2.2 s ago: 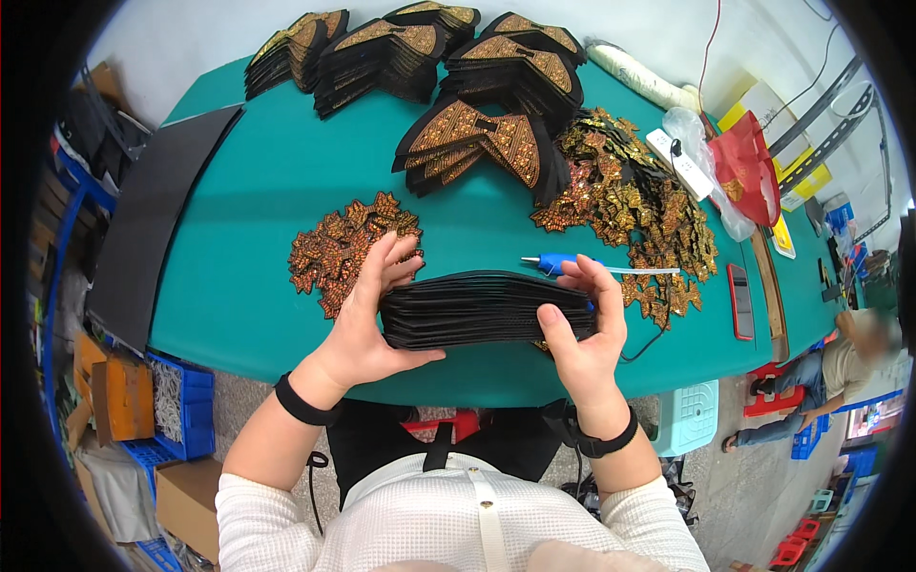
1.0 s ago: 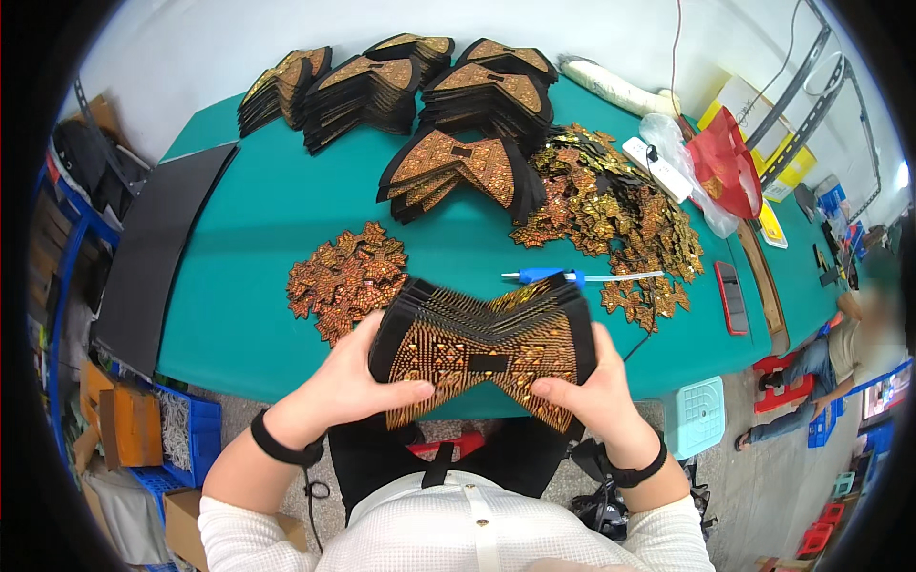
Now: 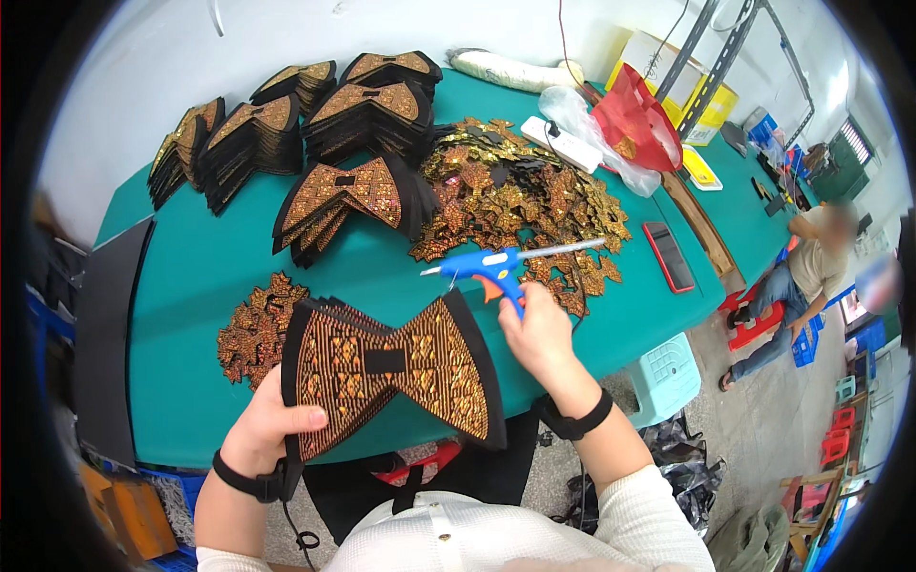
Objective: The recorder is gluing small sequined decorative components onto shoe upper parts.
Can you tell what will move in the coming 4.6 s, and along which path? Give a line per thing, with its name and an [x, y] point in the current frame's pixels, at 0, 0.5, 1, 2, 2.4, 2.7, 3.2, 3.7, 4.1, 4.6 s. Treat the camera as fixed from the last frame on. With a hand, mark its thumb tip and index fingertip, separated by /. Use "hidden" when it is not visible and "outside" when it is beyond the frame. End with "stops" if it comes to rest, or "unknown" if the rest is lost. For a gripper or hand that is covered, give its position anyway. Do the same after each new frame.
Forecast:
stack of black sequined bow-shaped shoe uppers: [386, 363] [407, 324] [400, 322] [406, 323] [406, 323] [406, 323] [406, 323] [406, 323] [405, 324] [396, 325]
blue hot glue gun: [487, 269] [536, 253] [516, 265] [523, 270] stops
single black sequined bow-shaped shoe upper: [385, 360] [405, 316] [398, 314] [404, 315] [404, 315] [404, 315] [404, 315] [404, 315] [404, 316] [395, 318]
left hand: [327, 419]/[335, 356] [370, 359]/[363, 330] [351, 366]/[306, 311] [363, 457]/[359, 442] [404, 396]/[402, 383] [372, 413]/[368, 400] [334, 503]/[336, 491] [298, 453]/[292, 439] [297, 445]/[289, 432] [316, 360]/[317, 315]
right hand: [504, 304]/[520, 297] [554, 278]/[565, 278] [529, 287]/[553, 286] [497, 529]/[492, 535] [486, 520]/[473, 527] [489, 491]/[486, 497] [519, 482]/[519, 488] [591, 383]/[585, 377] [501, 327]/[511, 329] [482, 337]/[491, 334]

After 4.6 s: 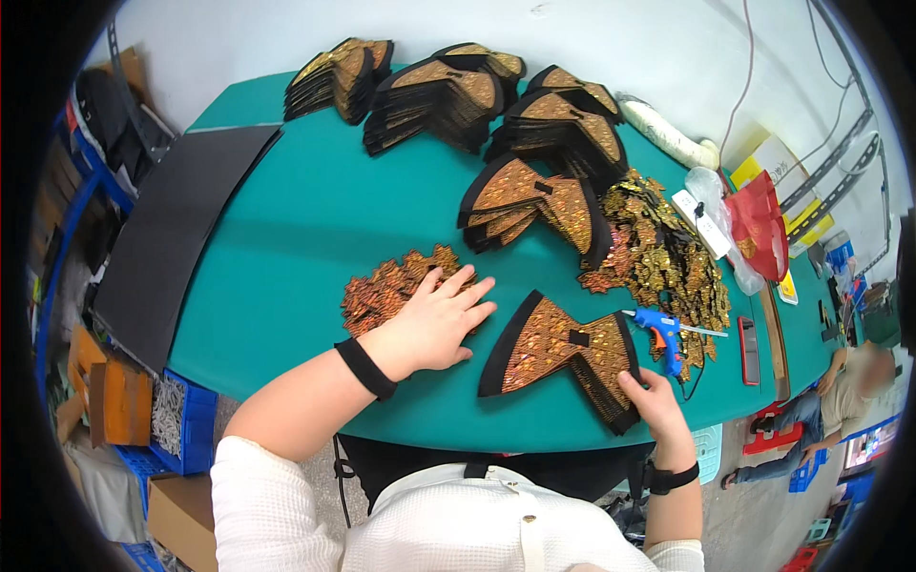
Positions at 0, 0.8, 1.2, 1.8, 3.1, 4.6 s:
stack of black sequined bow-shaped shoe uppers: [575, 345] [540, 337] [542, 336] [542, 336] [522, 328] [532, 317]
blue hot glue gun: [661, 329] [661, 329] [661, 329] [653, 323] [592, 340] [633, 324]
pile of small copper sequined bows: [401, 293] [383, 288] [400, 296] stops
single black sequined bow-shaped shoe upper: [578, 339] [541, 330] [542, 328] [542, 328] [523, 322] [533, 311]
left hand: [465, 346]/[489, 305] [433, 339]/[453, 305] [428, 347]/[446, 321] [457, 365]/[448, 326] [453, 358]/[444, 312] [435, 358]/[428, 306]
right hand: [621, 377]/[620, 375] [578, 378]/[591, 359] [654, 363]/[659, 352] [662, 352]/[667, 352] [598, 367]/[604, 346] [641, 348]/[622, 327]

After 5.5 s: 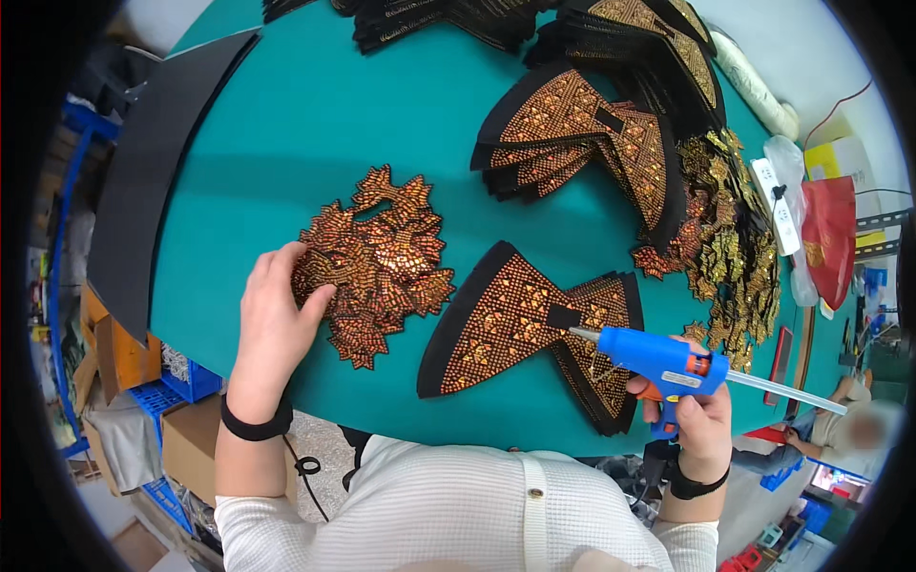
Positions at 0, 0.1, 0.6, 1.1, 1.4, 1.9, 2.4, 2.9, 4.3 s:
blue hot glue gun: [663, 365] [657, 362] [665, 350] [668, 354] [661, 361] [651, 346] [645, 344] [652, 346] [670, 317]
small copper sequined bow: hidden hidden hidden hidden [341, 242] [355, 253] [386, 260] [397, 272] [574, 329]
left hand: [329, 287]/[311, 243] [317, 287]/[301, 246] [319, 288]/[316, 285] [342, 254]/[332, 226] [332, 242]/[321, 219] [320, 241]/[319, 220] [348, 254]/[347, 232] [356, 263]/[355, 240] [551, 330]/[550, 310]
right hand: [694, 403]/[672, 339] [682, 401]/[662, 338] [692, 383]/[667, 330] [693, 388]/[661, 353] [690, 396]/[659, 339] [679, 381]/[653, 330] [670, 377]/[649, 329] [672, 382]/[658, 334] [714, 325]/[653, 310]

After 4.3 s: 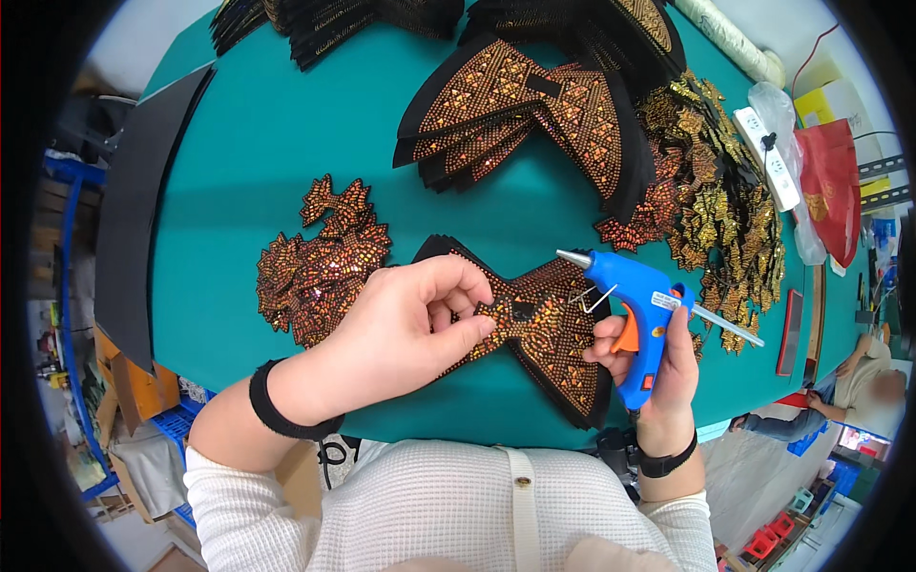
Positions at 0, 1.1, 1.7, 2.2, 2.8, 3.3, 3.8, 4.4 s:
blue hot glue gun: [640, 300] hidden [631, 310] [633, 311] [629, 314] [643, 310] [668, 318] [659, 319]
small copper sequined bow: [515, 327] [512, 311] stops
left hand: [487, 332]/[483, 310] [485, 308]/[488, 275] [479, 313]/[490, 273] [486, 375]/[519, 325] [497, 390]/[516, 322] [442, 331]/[443, 271] [430, 324]/[415, 257] [479, 350]/[481, 277]

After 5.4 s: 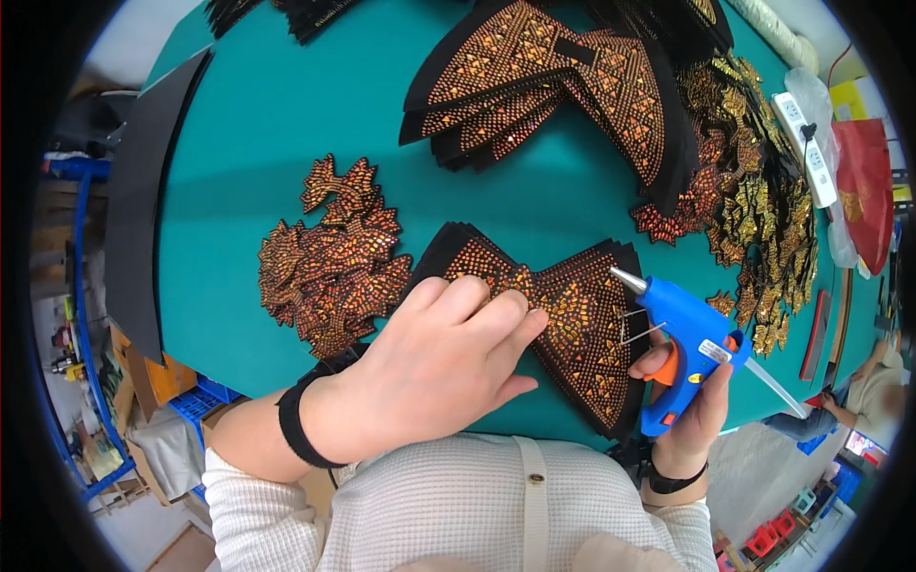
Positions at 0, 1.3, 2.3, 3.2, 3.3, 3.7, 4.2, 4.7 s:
blue hot glue gun: [687, 332] [676, 355] [707, 343] [654, 351] [654, 356] [641, 365] [628, 361] [633, 361]
single black sequined bow-shaped shoe upper: [538, 306] [535, 318] [227, 173] [208, 180] stops
small copper sequined bow: [541, 307] [534, 322] [227, 175] [208, 182] stops
small copper sequined bow: [339, 184] [339, 184] [339, 184] [348, 182] [336, 186] [360, 249] [405, 291] [417, 300]
left hand: [508, 388]/[535, 318] [451, 328]/[427, 262] [184, 194]/[179, 182] [337, 191]/[329, 156] [325, 183]/[317, 157] [322, 246]/[314, 214] [378, 287]/[377, 259] [392, 294]/[388, 264]
right hand: [739, 367]/[669, 321] [717, 384]/[662, 340] [753, 368]/[697, 337] [699, 386]/[652, 332] [692, 396]/[648, 335] [683, 410]/[648, 337] [655, 408]/[634, 333] [646, 414]/[642, 343]

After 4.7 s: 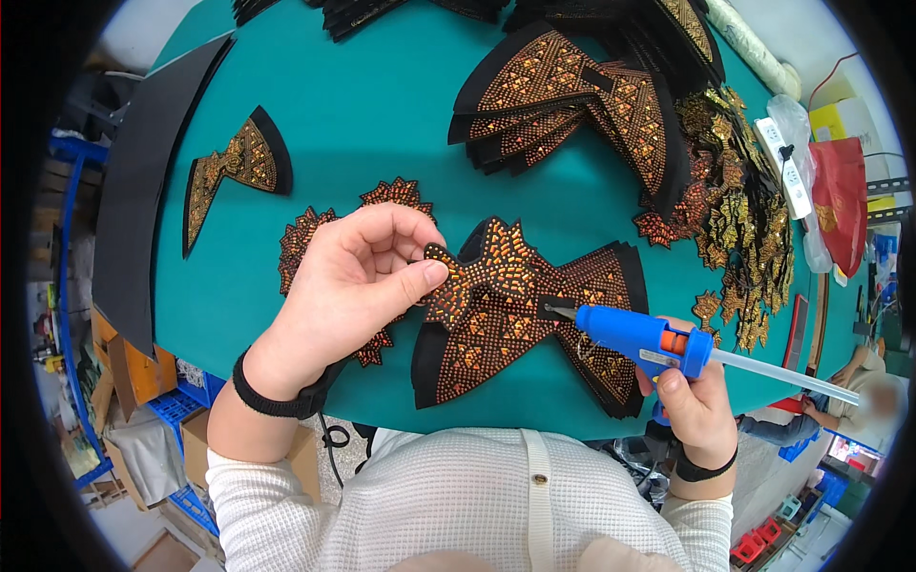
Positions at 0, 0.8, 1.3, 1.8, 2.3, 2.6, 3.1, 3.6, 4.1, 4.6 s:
blue hot glue gun: [644, 340] [629, 360] [675, 304] [664, 311] [664, 312] [666, 310] [668, 311] [667, 310] stops
small copper sequined bow: [475, 275] [490, 280] [564, 335] [561, 312] [562, 304] [566, 299] [553, 302] [556, 307] [565, 306] [562, 303]
left hand: [443, 273]/[439, 246] [451, 278]/[450, 254] [541, 324]/[544, 300] [534, 306]/[537, 279] [534, 298]/[542, 269] [538, 333]/[561, 285] [536, 385]/[556, 315] [535, 388]/[561, 316] [513, 357]/[540, 312] [505, 350]/[537, 320]
right hand: [662, 380]/[648, 328] [642, 397]/[636, 345] [723, 309]/[656, 303] [709, 321]/[648, 308] [708, 324]/[649, 308] [712, 322]/[648, 307] [720, 325]/[651, 310] [718, 323]/[648, 309] stops

